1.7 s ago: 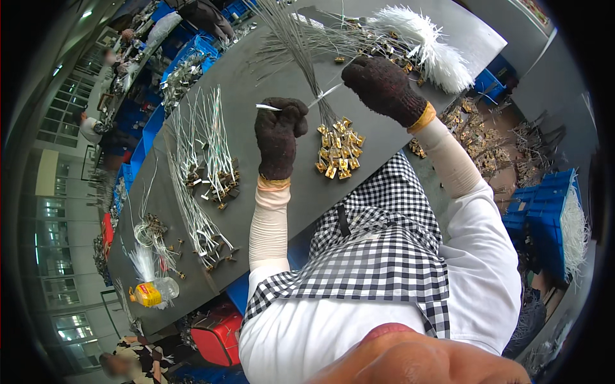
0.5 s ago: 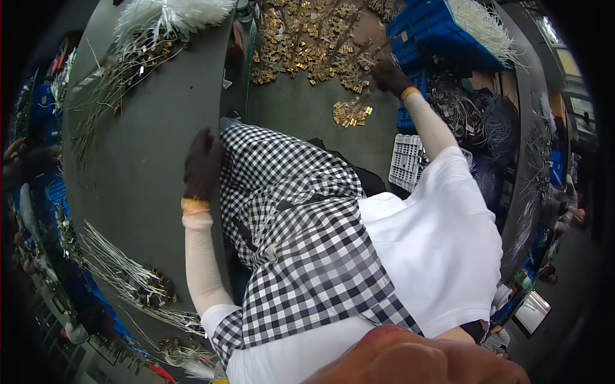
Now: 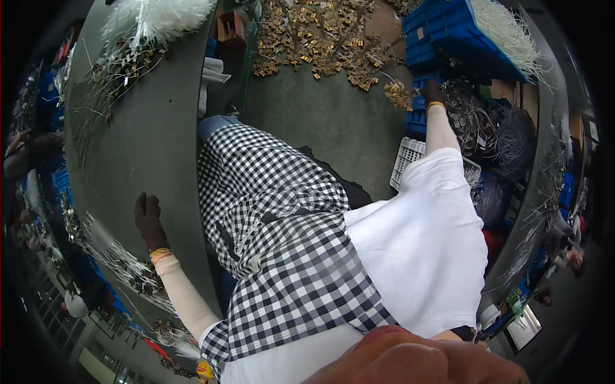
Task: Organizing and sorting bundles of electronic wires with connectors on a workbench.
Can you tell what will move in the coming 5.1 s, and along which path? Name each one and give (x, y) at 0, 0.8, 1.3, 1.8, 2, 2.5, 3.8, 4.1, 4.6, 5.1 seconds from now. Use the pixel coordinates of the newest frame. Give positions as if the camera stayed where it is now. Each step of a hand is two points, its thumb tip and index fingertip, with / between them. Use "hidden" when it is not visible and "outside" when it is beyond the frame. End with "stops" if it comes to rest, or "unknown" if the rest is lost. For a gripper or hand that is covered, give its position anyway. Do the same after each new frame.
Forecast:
bundle of white-sleeved wires with metal connectors: (125, 261) (121, 282) (116, 283) (112, 286) (112, 286) (112, 281) (122, 260) (119, 252) (130, 221) (130, 221)
smaller bunch of white-sleeved wires with metal connectors: (122, 272) (122, 272) (122, 272) (118, 278) (106, 274) (113, 288) stops
left hand: (150, 201)/(145, 196) (145, 271)/(144, 270) (128, 263)/(131, 272) (115, 264)/(118, 263) (113, 271)/(114, 270) (126, 269)/(134, 279) (125, 260)/(124, 265) (127, 235)/(124, 245) (129, 238)/(124, 230) (163, 247)/(152, 241)
right hand: (418, 86)/(424, 81) (328, 134)/(326, 130) (343, 113)/(341, 108) (344, 124)/(342, 120) (340, 128)/(339, 124) (328, 118)/(330, 114) (329, 117)/(329, 115) (325, 124)/(318, 122) (162, 166)/(151, 157) (159, 155)/(149, 144)

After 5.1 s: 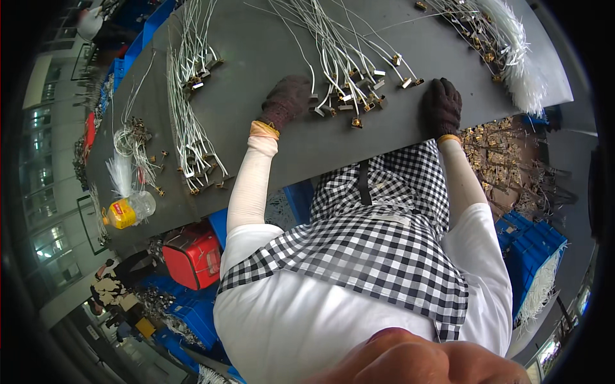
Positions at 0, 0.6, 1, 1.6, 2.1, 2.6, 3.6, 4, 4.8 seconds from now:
left hand: (314, 108)/(309, 90) (303, 104)/(298, 81) (304, 83)/(313, 69) (307, 82)/(327, 71) (305, 89)/(321, 82) (305, 96)/(315, 86) (310, 98)/(324, 83) (315, 92)/(326, 80) (326, 87)/(342, 77)
right hand: (430, 91)/(436, 79) (430, 91)/(436, 80) (430, 93)/(436, 80) (429, 92)/(435, 79) (428, 92)/(434, 79) (409, 86)/(411, 73) (348, 99)/(349, 84) (353, 105)/(352, 92) (410, 101)/(412, 87)

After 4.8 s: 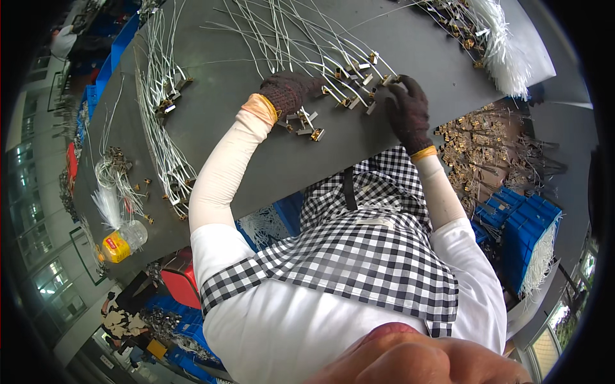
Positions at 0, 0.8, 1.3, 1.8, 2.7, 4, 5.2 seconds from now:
single wire with brass connector: hidden hidden hidden hidden (379, 65) (392, 41) (373, 40)
left hand: (300, 95)/(316, 82) (299, 95)/(316, 72) (307, 80)/(315, 69) (315, 78)/(321, 69) (329, 66)/(346, 58) (287, 101)/(284, 90) (287, 96)/(285, 94)
right hand: (389, 99)/(389, 84) (415, 105)/(420, 92) (414, 106)/(419, 93) (415, 107)/(419, 93) (414, 106)/(419, 94) (410, 55)/(417, 45) (411, 80)/(416, 67)

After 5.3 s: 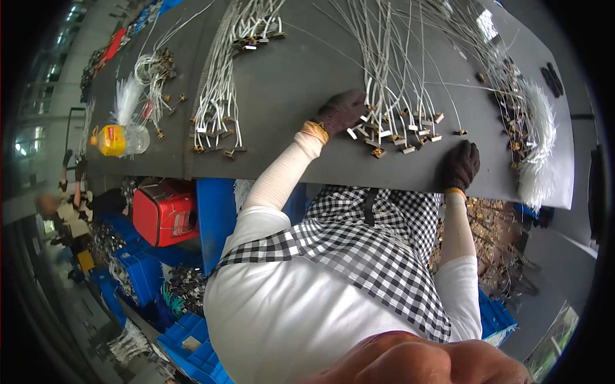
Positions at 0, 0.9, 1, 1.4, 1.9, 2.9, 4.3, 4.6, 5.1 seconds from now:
bundle of white-sleeved wires with metal connectors: (390, 91) (396, 89) (406, 92) stops
smaller bunch of white-sleeved wires with metal connectors: (258, 22) (258, 22) (258, 22) (268, 13) (275, 6) (312, 1) (309, 5) (313, 2) (315, 4)
left hand: (366, 107)/(364, 105) (392, 76)/(382, 67) (375, 71)/(367, 61) (260, 51)/(243, 51) (278, 38)/(277, 36) (272, 26)/(274, 17) (281, 15)/(278, 7) (284, 14)/(294, 4) (289, 16)/(301, 8)
right hand: (457, 148)/(466, 141) (459, 151)/(469, 142) (459, 151)/(470, 144) (464, 156)/(475, 149) (466, 156)/(475, 148) (470, 163)/(480, 154) (472, 167)/(483, 156) stops

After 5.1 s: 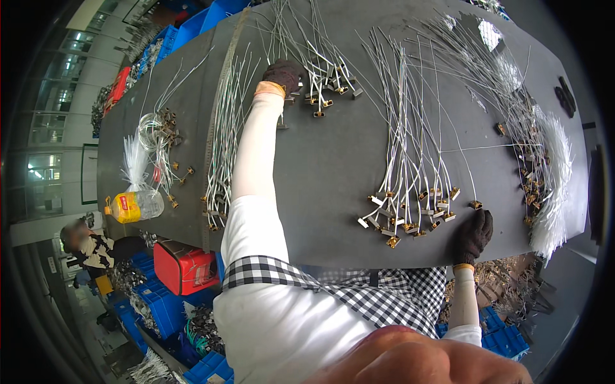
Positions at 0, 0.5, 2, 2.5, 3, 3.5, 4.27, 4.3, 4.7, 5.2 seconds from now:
left hand: (292, 81)/(303, 71) (283, 103)/(308, 85) (300, 96)/(308, 82) (303, 95)/(306, 82) (309, 92)/(320, 76) (308, 87)/(321, 71) (313, 86)/(325, 77) (315, 86)/(326, 76) (317, 83)/(322, 66) (315, 74)/(317, 65)

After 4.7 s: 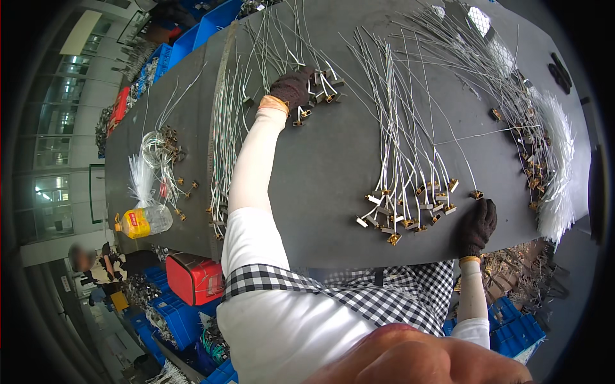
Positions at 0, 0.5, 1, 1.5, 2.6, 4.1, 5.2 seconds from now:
bundle of white-sleeved wires with metal connectors: (404, 156) (404, 156) (404, 156) (404, 156) (400, 159) (439, 179) (473, 190)
smaller bunch of white-sleeved wires with metal connectors: (301, 66) (298, 67) (299, 68) (308, 69) (310, 80) stops
left hand: (307, 89)/(310, 72) (304, 80)/(306, 71) (329, 83)/(309, 78) (325, 82)/(310, 75) (342, 148)/(336, 136) (415, 161)/(413, 153) (549, 161)/(545, 133)
right hand: (474, 212)/(483, 199) (474, 211)/(483, 199) (475, 212)/(483, 200) (471, 195)/(483, 185) (373, 123)/(373, 122) (429, 166)/(435, 166) (465, 147)/(475, 113)

